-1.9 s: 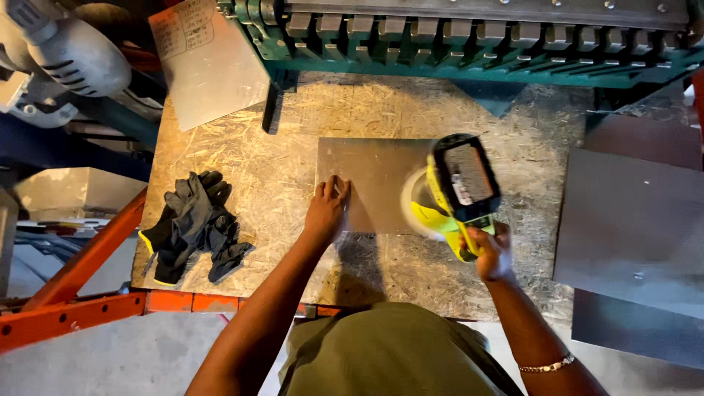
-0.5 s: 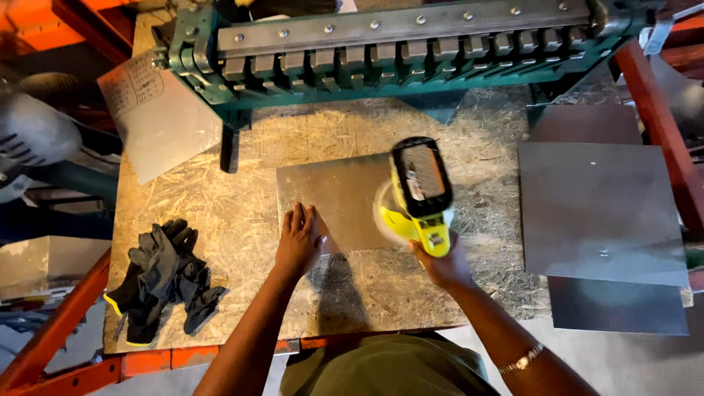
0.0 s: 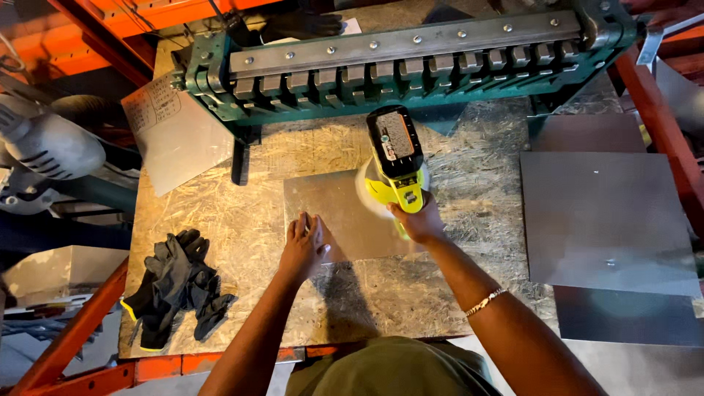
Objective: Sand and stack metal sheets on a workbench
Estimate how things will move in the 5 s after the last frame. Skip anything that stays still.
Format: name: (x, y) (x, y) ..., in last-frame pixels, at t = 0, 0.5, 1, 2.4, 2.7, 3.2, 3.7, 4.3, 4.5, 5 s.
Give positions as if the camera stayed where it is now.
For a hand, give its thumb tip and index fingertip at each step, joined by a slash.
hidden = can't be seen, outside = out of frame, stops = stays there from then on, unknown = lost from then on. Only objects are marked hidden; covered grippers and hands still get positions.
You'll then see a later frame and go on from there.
yellow-green cordless sander: (396, 165) (396, 156) (420, 202) (396, 158) (399, 156) (410, 190) (403, 227) (388, 171) (381, 161) (389, 212)
right hand: (389, 203)/(396, 207) (390, 197)/(401, 204) (415, 250)/(424, 253) (396, 198)/(405, 204) (397, 199)/(407, 205) (406, 236)/(414, 240) (404, 274)/(410, 279) (380, 210)/(389, 216) (378, 199)/(386, 208) (391, 258)/(404, 258)

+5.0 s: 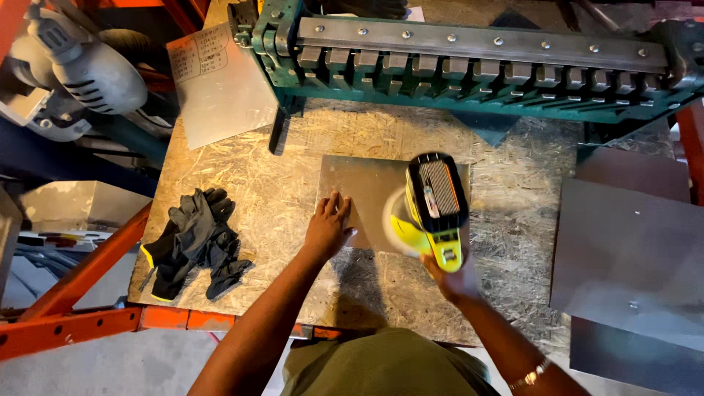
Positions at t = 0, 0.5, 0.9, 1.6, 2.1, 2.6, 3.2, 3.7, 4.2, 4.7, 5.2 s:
yellow-green cordless sander: (430, 212) (452, 206) (432, 160) (426, 191) (460, 175) (414, 178) (435, 230) (444, 206) (410, 220) (453, 198) (417, 163)
left hand: (354, 232)/(348, 198) (354, 233)/(349, 199) (354, 233)/(348, 200) (354, 231)/(349, 199) (355, 232)/(350, 199) (352, 226)/(351, 199) (342, 225)/(352, 199) (343, 223)/(355, 200) (342, 221)/(353, 199) (355, 237)/(352, 200) (355, 241)/(350, 202)
right hand: (423, 259)/(436, 262) (436, 250)/(444, 256) (418, 202)/(428, 212) (417, 232)/(431, 240) (441, 216)/(450, 223) (408, 226)/(424, 225) (434, 281)/(439, 284) (435, 252)/(444, 255) (417, 272)/(419, 267) (443, 244)/(451, 248) (414, 209)/(425, 218)

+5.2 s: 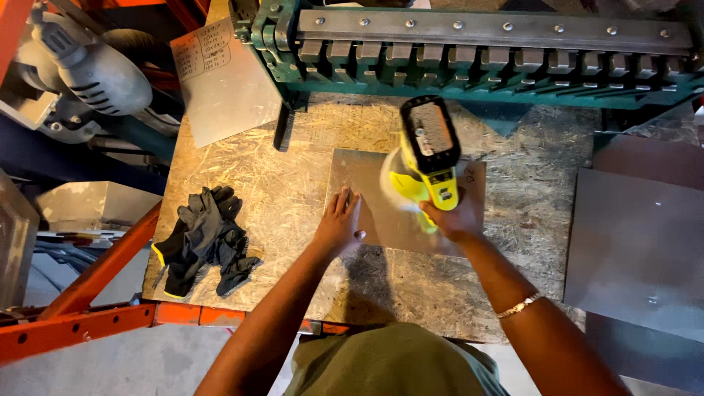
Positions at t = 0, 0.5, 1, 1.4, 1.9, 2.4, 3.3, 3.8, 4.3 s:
yellow-green cordless sander: (425, 156) (369, 144) (352, 146) (396, 155) (465, 181) (398, 158) (400, 165) (479, 179) (427, 177)
left hand: (362, 236)/(357, 197) (364, 235)/(349, 216) (363, 234)/(352, 224) (363, 235)/(351, 225) (361, 236)/(353, 224) (364, 246)/(357, 226) (372, 257)/(356, 235) (378, 258)/(358, 233) (380, 264)/(361, 235)
right hand: (421, 204)/(433, 213) (374, 186)/(385, 196) (362, 191)/(366, 193) (405, 198)/(419, 201) (456, 230)/(463, 229) (404, 202)/(416, 206) (406, 209)/(421, 206) (467, 226)/(475, 224) (425, 226)/(436, 228)

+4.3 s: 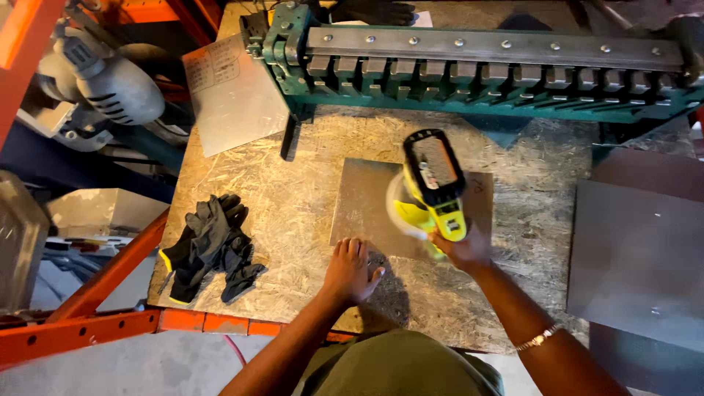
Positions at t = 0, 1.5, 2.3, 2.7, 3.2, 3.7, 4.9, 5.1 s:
yellow-green cordless sander: (429, 187) (459, 186) (437, 193) (376, 179) (346, 183) (354, 182) (445, 179) (466, 185)
right hand: (428, 235)/(438, 237) (452, 231)/(459, 232) (428, 240)/(440, 241) (382, 223)/(390, 225) (358, 227)/(362, 228) (363, 227)/(365, 229) (437, 226)/(444, 225) (452, 228)/(460, 228)

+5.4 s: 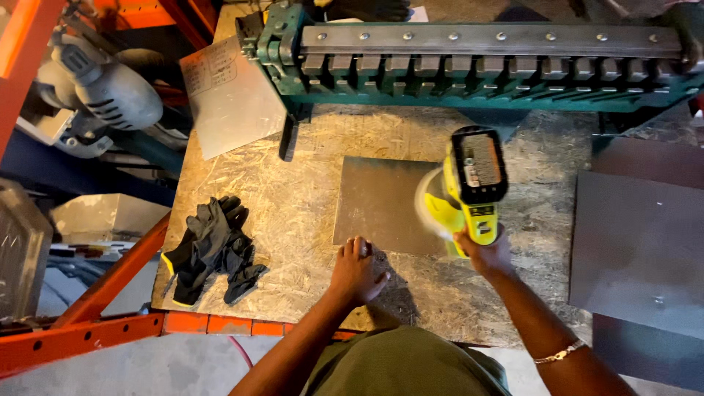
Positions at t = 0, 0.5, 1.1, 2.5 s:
yellow-green cordless sander: (468, 187) (408, 196) (363, 186) (350, 185)
left hand: (387, 277)/(370, 251) (385, 256)/(365, 235) (380, 226)/(366, 225) (338, 215)/(337, 233)
right hand: (455, 235)/(463, 236) (395, 243)/(408, 238) (431, 225)/(434, 215) (446, 232)/(452, 193)

